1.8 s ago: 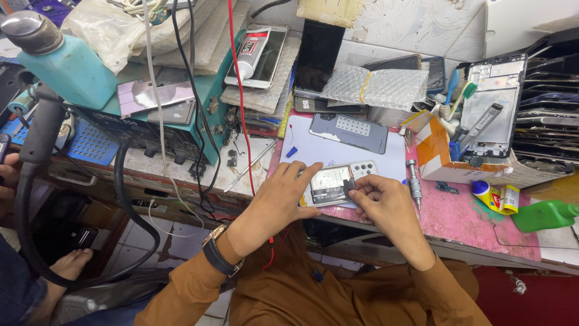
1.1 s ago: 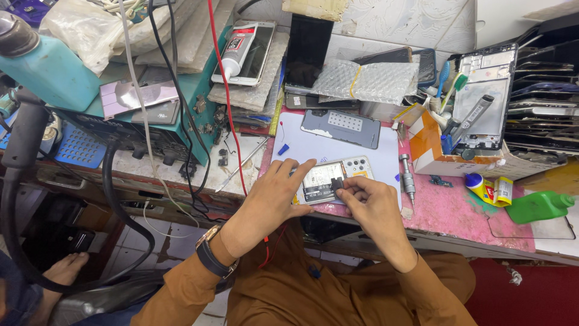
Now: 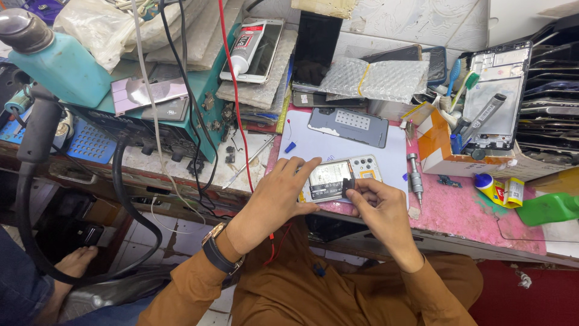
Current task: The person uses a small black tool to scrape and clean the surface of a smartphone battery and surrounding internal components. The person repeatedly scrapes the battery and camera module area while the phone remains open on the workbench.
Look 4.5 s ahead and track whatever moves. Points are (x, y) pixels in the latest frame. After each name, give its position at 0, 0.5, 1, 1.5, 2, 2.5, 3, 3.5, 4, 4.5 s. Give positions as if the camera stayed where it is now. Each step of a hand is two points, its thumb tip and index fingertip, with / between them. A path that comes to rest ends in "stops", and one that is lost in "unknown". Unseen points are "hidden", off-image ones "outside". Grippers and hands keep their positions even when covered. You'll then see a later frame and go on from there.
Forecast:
small black scraper blade: (348, 185) (351, 185) (355, 183) (349, 185) (353, 185) (349, 186) (348, 186) (353, 183) (360, 178) (361, 179)
left hand: (316, 211)/(318, 158) (316, 211)/(319, 159) (317, 210)/(319, 159) (315, 210)/(319, 159) (315, 211)/(319, 160) (316, 211)/(320, 160) (317, 211)/(319, 160) (315, 210)/(317, 160) (336, 202)/(344, 190) (331, 204)/(335, 198)
right hand: (349, 194)/(348, 189) (351, 192)/(350, 187) (354, 189)/(352, 186) (350, 193)/(348, 188) (352, 193)/(351, 189) (349, 194)/(347, 190) (347, 194)/(347, 190) (353, 191)/(351, 191) (359, 184)/(359, 182) (360, 186)/(359, 183)

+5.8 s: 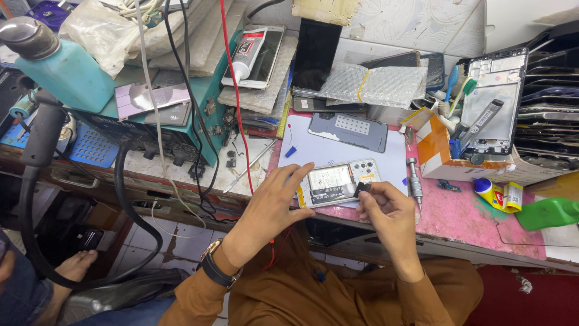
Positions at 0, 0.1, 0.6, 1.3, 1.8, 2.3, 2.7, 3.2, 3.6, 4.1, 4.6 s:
small black scraper blade: (363, 189) (363, 189) (350, 189) (346, 190) (347, 192) (342, 192) (364, 191) (378, 186) (370, 185) (356, 186) (355, 187)
left hand: (312, 217)/(312, 164) (312, 216)/(312, 164) (312, 215)/(312, 165) (312, 215)/(312, 166) (312, 215)/(311, 166) (312, 216)/(311, 166) (316, 216)/(307, 166) (347, 236)/(314, 190) (346, 239)/(322, 204) (334, 241)/(338, 205) (318, 238)/(332, 205)
right hand: (362, 195)/(362, 191) (362, 195)/(363, 191) (352, 197)/(352, 190) (348, 196)/(349, 189) (348, 197)/(350, 190) (344, 198)/(346, 191) (368, 197)/(381, 176) (377, 190)/(376, 180) (374, 190)/(370, 182) (365, 193)/(361, 184) (361, 194)/(362, 186)

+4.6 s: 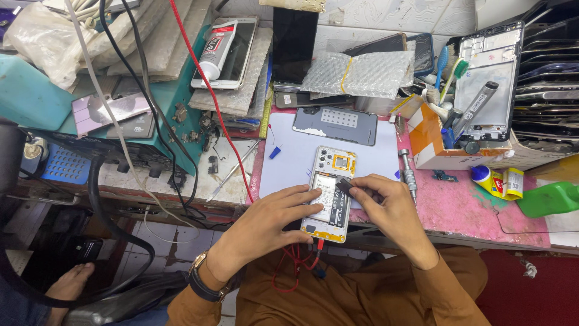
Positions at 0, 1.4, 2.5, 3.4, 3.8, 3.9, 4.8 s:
open white smartphone: (329, 194) (329, 182) stops
small black scraper blade: (345, 186) (342, 207) (343, 209) (340, 202) (340, 201) (343, 190) (342, 204)
left hand: (308, 244)/(320, 208) (315, 232)/(319, 197) stops
right hand: (352, 192)/(352, 183) (351, 211)/(348, 204) (349, 214)/(348, 209) (350, 208)/(347, 200) (350, 205)/(348, 197) (353, 195)/(354, 188) (347, 208)/(345, 202)

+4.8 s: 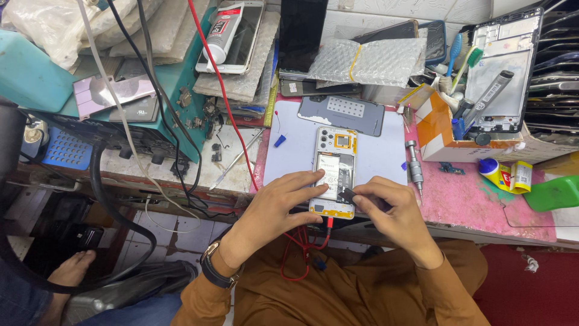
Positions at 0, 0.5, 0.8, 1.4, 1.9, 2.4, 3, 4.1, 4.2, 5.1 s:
small black scraper blade: (347, 195) (348, 185) (351, 184) (370, 169) (361, 185) (356, 195) stops
right hand: (352, 199)/(350, 192) (360, 192)/(359, 187) (362, 193)/(361, 187) (379, 186)/(371, 169) (367, 193)/(363, 180) (363, 198)/(360, 191) (366, 196)/(361, 191) stops

